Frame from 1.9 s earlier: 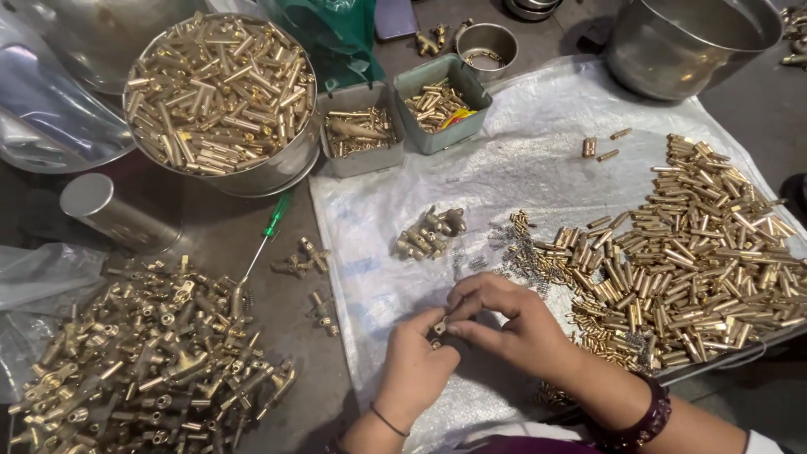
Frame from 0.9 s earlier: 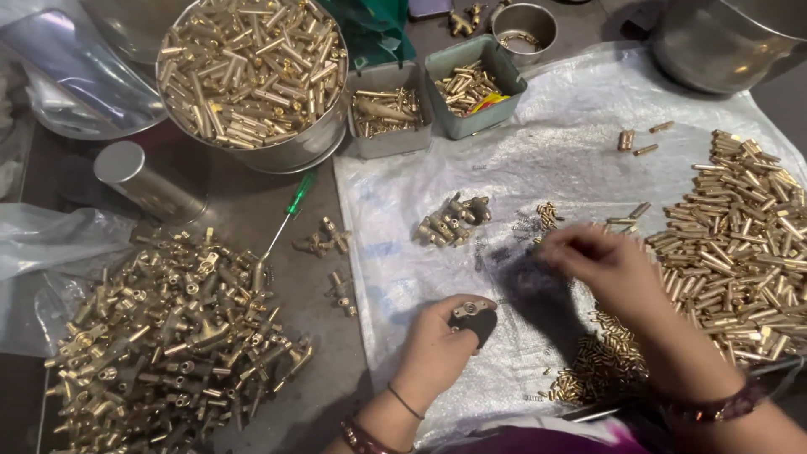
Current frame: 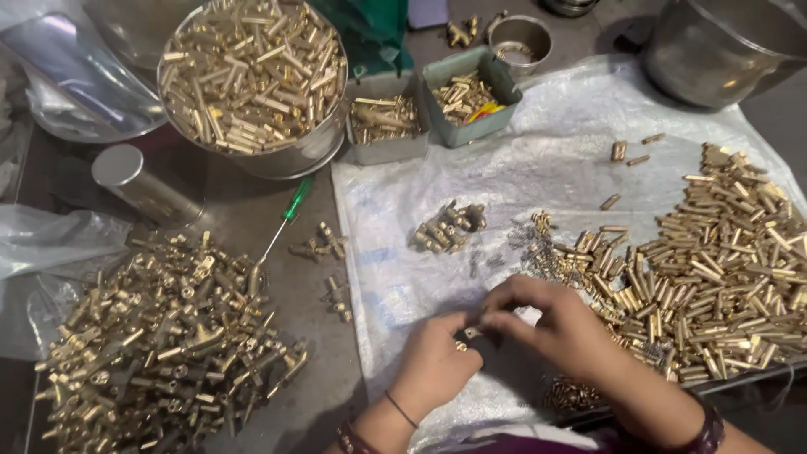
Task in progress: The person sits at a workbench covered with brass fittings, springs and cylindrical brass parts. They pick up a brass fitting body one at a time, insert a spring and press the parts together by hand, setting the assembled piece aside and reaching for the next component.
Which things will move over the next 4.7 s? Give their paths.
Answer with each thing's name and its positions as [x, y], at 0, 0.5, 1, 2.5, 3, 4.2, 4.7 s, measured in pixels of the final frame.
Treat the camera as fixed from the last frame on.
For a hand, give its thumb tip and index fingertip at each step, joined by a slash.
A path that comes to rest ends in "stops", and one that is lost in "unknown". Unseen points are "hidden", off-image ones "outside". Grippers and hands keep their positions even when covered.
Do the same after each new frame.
brass fitting body: [473, 330] [453, 344] [448, 333] [457, 350] [182, 323] hidden hidden
brass fitting body: hidden hidden hidden hidden hidden [390, 318] [381, 419]
left hand: [475, 350]/[486, 325] [460, 334]/[480, 323] [454, 294]/[468, 310] [457, 319]/[472, 314] [207, 326]/[197, 290] [384, 345]/[385, 310] [372, 410]/[390, 379]
right hand: [490, 325]/[484, 317] [574, 291]/[567, 273] [575, 292]/[577, 275] [485, 339]/[487, 325] [570, 326]/[574, 311] [589, 333]/[593, 321] [528, 368]/[523, 355]

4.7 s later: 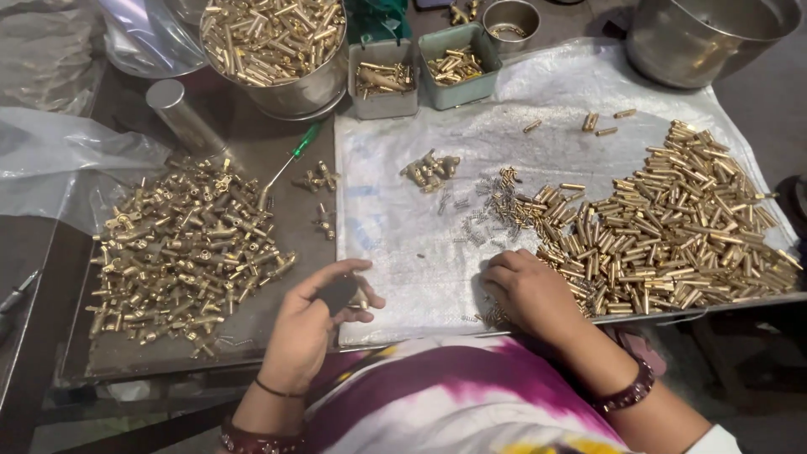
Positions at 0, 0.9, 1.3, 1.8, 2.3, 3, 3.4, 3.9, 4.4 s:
brass fitting body: [358, 298] [425, 269] [431, 250] [432, 259] [444, 252] [426, 269] [412, 261] [412, 265] [410, 272]
left hand: [352, 289]/[369, 271] [423, 296]/[430, 229] [432, 270]/[439, 253] [438, 270]/[450, 262] [442, 269]/[456, 258] [436, 243]/[446, 259] [411, 230]/[429, 260] [406, 257]/[421, 262] [414, 246]/[430, 262]
right hand: [489, 290]/[487, 280] [436, 266]/[436, 258] [536, 173]/[535, 165] [551, 207]/[556, 197] [458, 235]/[453, 230] [513, 186]/[512, 180] [501, 199]/[504, 190] [422, 257]/[420, 244] [424, 262]/[423, 253]

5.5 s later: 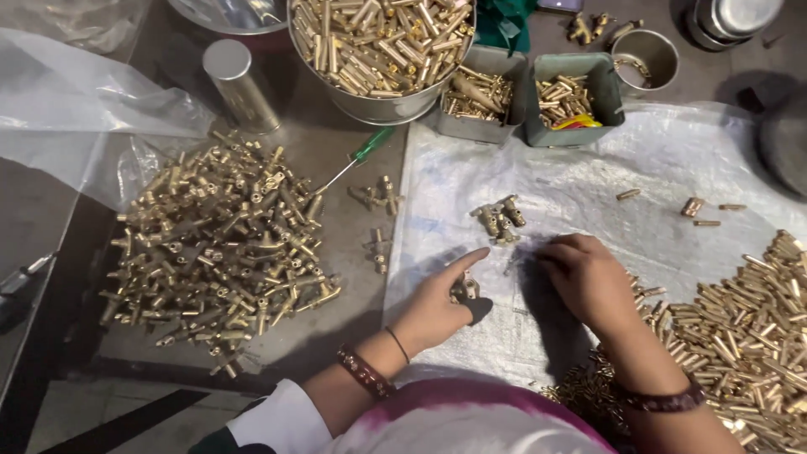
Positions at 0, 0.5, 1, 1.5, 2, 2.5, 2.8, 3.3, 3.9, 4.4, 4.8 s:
brass fitting body: [467, 288] [477, 298] [479, 304] [480, 296] [479, 295] [478, 296] [480, 293] [471, 283] [459, 271] [430, 251] [443, 273]
small brass cylinder: [627, 194] [627, 194] [627, 194] [631, 197] [493, 277] [487, 283] [488, 281] [546, 272] [546, 272] [546, 272] hidden
left hand: [487, 305]/[491, 256] [474, 316]/[493, 289] [476, 323]/[488, 311] [483, 311]/[503, 296] [473, 314]/[496, 305] [472, 316]/[484, 313] [470, 316]/[483, 313] [481, 298]/[498, 292] [470, 284]/[487, 277] [438, 266]/[458, 252] [451, 280]/[461, 268]
right hand: [548, 264]/[543, 250] [519, 274]/[524, 257] [492, 306]/[495, 295] [633, 205]/[636, 192] [508, 277]/[501, 266] [502, 285]/[497, 272] [502, 285]/[497, 273] [513, 346]/[501, 320] [508, 341]/[489, 321] [457, 346]/[430, 322] [490, 301]/[482, 283]

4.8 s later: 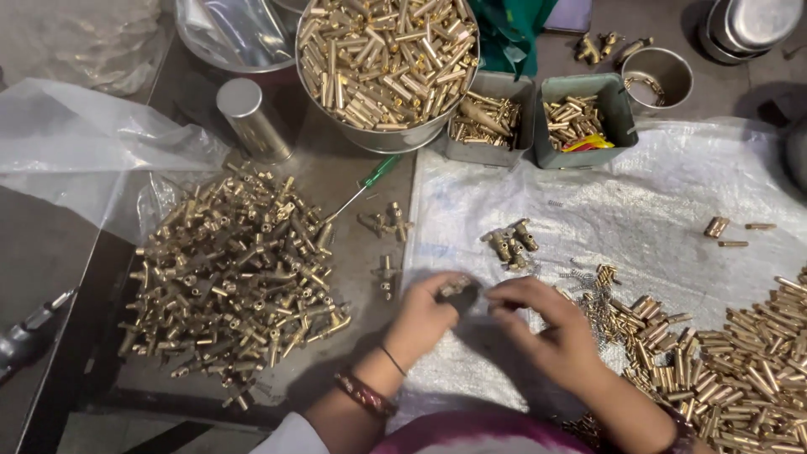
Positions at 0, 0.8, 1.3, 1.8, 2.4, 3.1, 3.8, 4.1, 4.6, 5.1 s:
brass fitting body: [454, 288] [491, 317] [503, 326] [497, 355] [479, 325] [477, 322] [470, 323] [464, 312] [453, 292] [453, 295]
left hand: [462, 294]/[472, 282] [493, 339]/[515, 321] [497, 352]/[511, 333] [518, 329]/[522, 361] [477, 288]/[497, 326] [479, 282]/[496, 320] [473, 279]/[489, 314] [480, 313]/[498, 318] [451, 257]/[474, 281] [451, 256]/[470, 291]
right hand: [501, 317]/[492, 298] [551, 290]/[560, 272] [526, 316]/[522, 309] [558, 326]/[553, 296] [601, 272]/[604, 264] [561, 299]/[566, 287] [515, 321]/[515, 308] [530, 305]/[528, 294] [504, 334]/[501, 320] [498, 300]/[498, 285]

